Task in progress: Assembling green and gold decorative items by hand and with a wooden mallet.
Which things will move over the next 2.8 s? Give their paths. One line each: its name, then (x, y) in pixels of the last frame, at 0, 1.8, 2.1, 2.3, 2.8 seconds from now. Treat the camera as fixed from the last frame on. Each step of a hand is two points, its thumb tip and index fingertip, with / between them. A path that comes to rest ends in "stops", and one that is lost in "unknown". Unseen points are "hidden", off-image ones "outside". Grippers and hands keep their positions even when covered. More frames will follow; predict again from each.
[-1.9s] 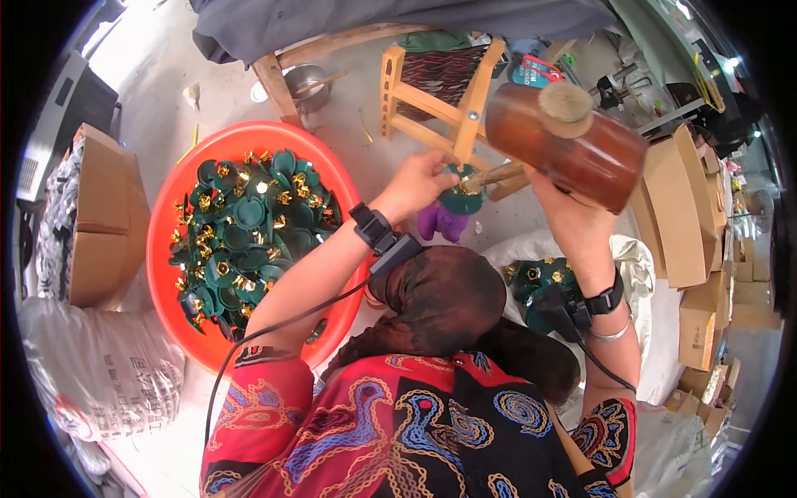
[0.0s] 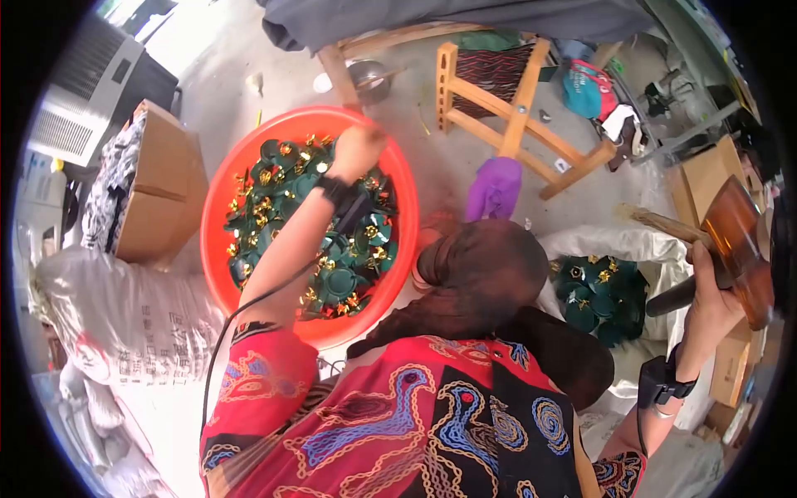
wooden mallet: (737, 251) (640, 70) (618, 95) (616, 92) (619, 116)
short wooden stick: (664, 224) (530, 158) (534, 155) (520, 157) (544, 146)
green and gold decorative piece: hidden (508, 187) (517, 179) (516, 176) (514, 167)
left hand: (385, 142)/(383, 137) (511, 181)/(507, 169) (517, 172)/(515, 160) (511, 171)/(512, 160) (506, 165)/(511, 153)
right hand: (701, 245)/(732, 226) (627, 127)/(632, 92) (608, 126)/(611, 118) (592, 129)/(619, 94) (586, 140)/(607, 114)

